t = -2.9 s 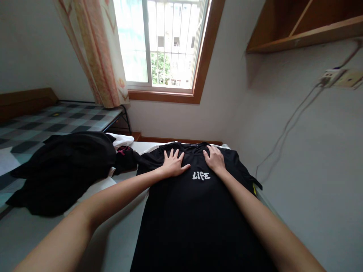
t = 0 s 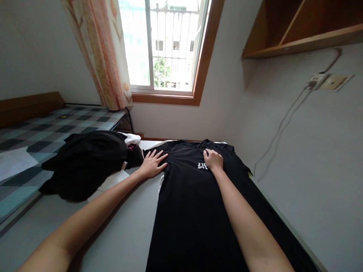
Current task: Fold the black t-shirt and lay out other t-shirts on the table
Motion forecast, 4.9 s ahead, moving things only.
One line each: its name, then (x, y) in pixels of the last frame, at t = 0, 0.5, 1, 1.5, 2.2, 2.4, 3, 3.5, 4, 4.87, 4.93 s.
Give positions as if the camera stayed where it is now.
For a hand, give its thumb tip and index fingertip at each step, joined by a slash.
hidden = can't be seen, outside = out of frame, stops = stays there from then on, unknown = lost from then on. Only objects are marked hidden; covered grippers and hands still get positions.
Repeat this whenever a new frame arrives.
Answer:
black t-shirt with small white lettering: (200, 196) (200, 198) (194, 196) (193, 202) outside stops
black Nike t-shirt: (86, 161) (86, 161) (86, 161) (86, 161) (86, 161) (86, 161) (88, 165) (161, 133) (190, 174) (188, 179) (188, 179)
left hand: (167, 164)/(168, 154) (166, 161)/(166, 155) (172, 168)/(172, 158) (168, 169)/(170, 158) (170, 176)/(176, 166) (145, 163)/(156, 155) (89, 143)/(93, 138) (138, 79)/(149, 87) (166, 184)/(171, 174) (144, 166)/(147, 164) (148, 169)/(149, 165)
right hand: (205, 151)/(205, 151) (217, 155)/(220, 151) (220, 156)/(229, 153) (200, 159)/(206, 154) (204, 161)/(206, 156) (205, 161)/(206, 156) (206, 162)/(207, 157) (214, 154)/(207, 152) (207, 158)/(208, 153) (236, 156)/(232, 153) (224, 154)/(219, 153)

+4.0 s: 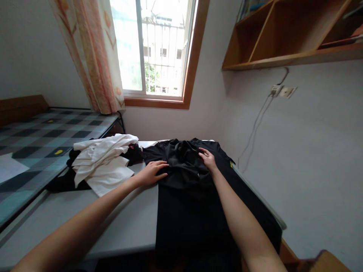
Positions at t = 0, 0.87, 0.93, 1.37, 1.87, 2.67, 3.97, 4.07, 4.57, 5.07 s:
black Nike t-shirt: (186, 166) (185, 170) (185, 170) (184, 172) (183, 165) (185, 173) (184, 172) (184, 172) (187, 179) (186, 178)
left hand: (167, 174)/(170, 166) (149, 160)/(150, 158) (152, 162)/(152, 159) (155, 168)/(161, 159) (141, 157)/(146, 154) (157, 170)/(159, 161) (153, 163)/(152, 164) (152, 162)/(150, 164) (160, 167)/(151, 175) (161, 166)/(162, 160)
right hand: (199, 152)/(199, 148) (221, 148)/(218, 147) (212, 147)/(208, 147) (195, 157)/(194, 156) unknown

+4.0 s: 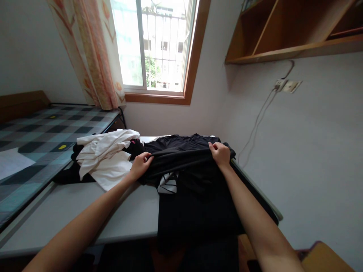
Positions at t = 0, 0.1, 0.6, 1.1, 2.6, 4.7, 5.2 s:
black Nike t-shirt: (184, 166) (185, 166) (188, 173) (187, 172) (232, 216) (231, 179) (194, 183)
left hand: (154, 157)/(154, 159) (153, 156)/(151, 159) (161, 161)/(152, 169) (162, 160)/(163, 154) (197, 158)/(199, 155) (186, 116)/(188, 117) (162, 144)/(161, 145)
right hand: (209, 144)/(210, 150) (210, 146)/(214, 153) (215, 163)/(215, 163) (214, 166)/(207, 156) (265, 138)/(260, 141) unknown

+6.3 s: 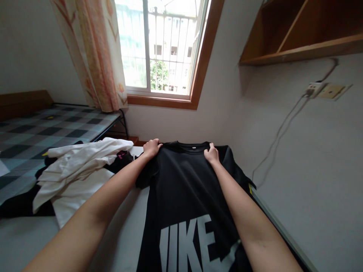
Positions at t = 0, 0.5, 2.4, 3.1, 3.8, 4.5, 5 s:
black Nike t-shirt: (186, 200) (187, 202) (197, 209) (200, 214) (212, 236) (211, 253) (211, 254)
left hand: (163, 145)/(159, 146) (146, 157)/(146, 154) (171, 169)/(171, 159) (169, 176)/(172, 173) outside outside outside
right hand: (207, 150)/(211, 144) (204, 152)/(204, 148) unknown

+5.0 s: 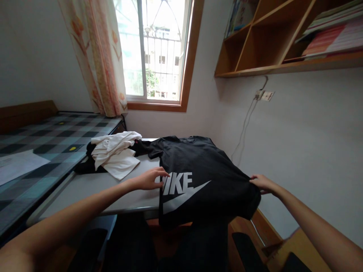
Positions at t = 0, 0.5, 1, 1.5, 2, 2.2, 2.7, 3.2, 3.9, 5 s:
black Nike t-shirt: (196, 178) (196, 175) (196, 174) (196, 174) (196, 172) (193, 172) (189, 164) (189, 162) (189, 158) (186, 160)
left hand: (163, 184)/(170, 179) (166, 158)/(162, 162) (159, 160)/(158, 161) (160, 159)/(158, 161) (170, 157)/(171, 150) (172, 161)/(172, 153) (164, 148)/(161, 143) unknown

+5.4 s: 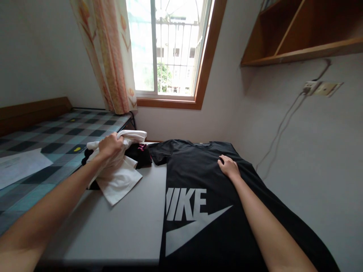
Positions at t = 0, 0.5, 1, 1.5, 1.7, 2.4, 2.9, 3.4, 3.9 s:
white t-shirt: (116, 165) (138, 141) (169, 170) (169, 169) (171, 168) (174, 169) (173, 171) stops
left hand: (124, 137)/(119, 138) (152, 105)/(150, 102) (163, 177)/(165, 164) (160, 171)/(162, 170) (157, 166)/(159, 165) (164, 177)/(167, 166) (158, 177)/(158, 177) (160, 173)/(165, 174) (160, 175)/(161, 166)
right hand: (219, 160)/(219, 157) (221, 160)/(220, 157) (208, 162)/(210, 154) (208, 157)/(206, 159) (217, 157)/(215, 157) (221, 159)/(216, 159) (208, 161)/(210, 162) (226, 159)/(221, 157) (197, 165)/(198, 159)

